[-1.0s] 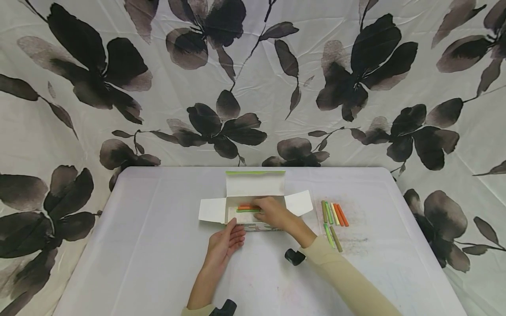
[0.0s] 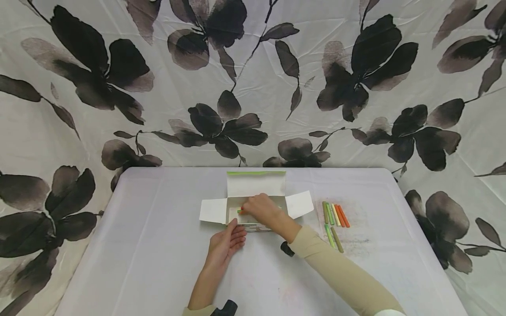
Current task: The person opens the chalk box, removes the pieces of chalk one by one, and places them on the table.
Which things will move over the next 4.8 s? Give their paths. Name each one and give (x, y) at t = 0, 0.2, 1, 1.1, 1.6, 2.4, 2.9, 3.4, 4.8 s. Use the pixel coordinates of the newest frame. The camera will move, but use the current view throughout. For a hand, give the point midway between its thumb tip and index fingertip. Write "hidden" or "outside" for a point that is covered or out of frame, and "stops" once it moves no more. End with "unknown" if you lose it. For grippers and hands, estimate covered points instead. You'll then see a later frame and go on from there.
orange chalk stick: (244, 210) (249, 208) (267, 204) (270, 203) (288, 194) (322, 197) (337, 214) (343, 232) (340, 241)
right hand: (240, 212) (242, 210) (261, 207) (264, 206) (281, 200) (314, 202) (330, 216) (333, 231) (328, 215)

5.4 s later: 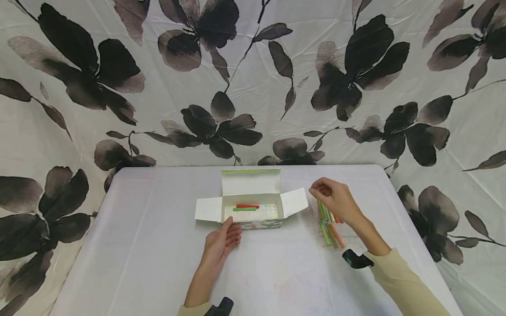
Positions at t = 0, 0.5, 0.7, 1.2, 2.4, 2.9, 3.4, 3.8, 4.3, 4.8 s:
green chalk stick: (244, 210) (244, 210) (244, 210) (244, 210) (243, 213) (241, 217) (247, 211) (258, 205) (278, 200) (301, 199)
right hand: (302, 190) (276, 190) (267, 193) (248, 202) (238, 213) (235, 216) (242, 212) (252, 206) (271, 203) (293, 200)

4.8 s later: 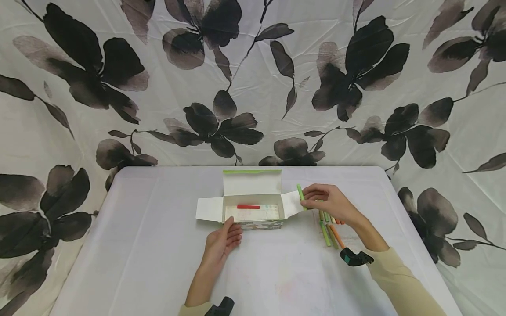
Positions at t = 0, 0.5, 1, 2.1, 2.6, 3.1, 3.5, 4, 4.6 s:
green chalk stick: (302, 197) (322, 206) (336, 220) (344, 237) stops
right hand: (294, 198) (314, 206) (328, 217) (333, 232) (327, 213) (313, 192) (293, 183) (270, 186) (252, 197)

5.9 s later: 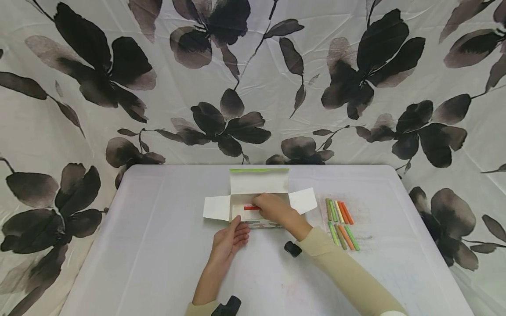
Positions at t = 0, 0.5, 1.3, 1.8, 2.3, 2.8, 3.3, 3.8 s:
red chalk stick: (253, 208) (250, 210) (259, 209) (274, 201) (290, 195) (313, 192) (334, 202) (349, 218)
right hand: (249, 208) (249, 209) (255, 211) (268, 204) (283, 199) (305, 194) (326, 205) (341, 220)

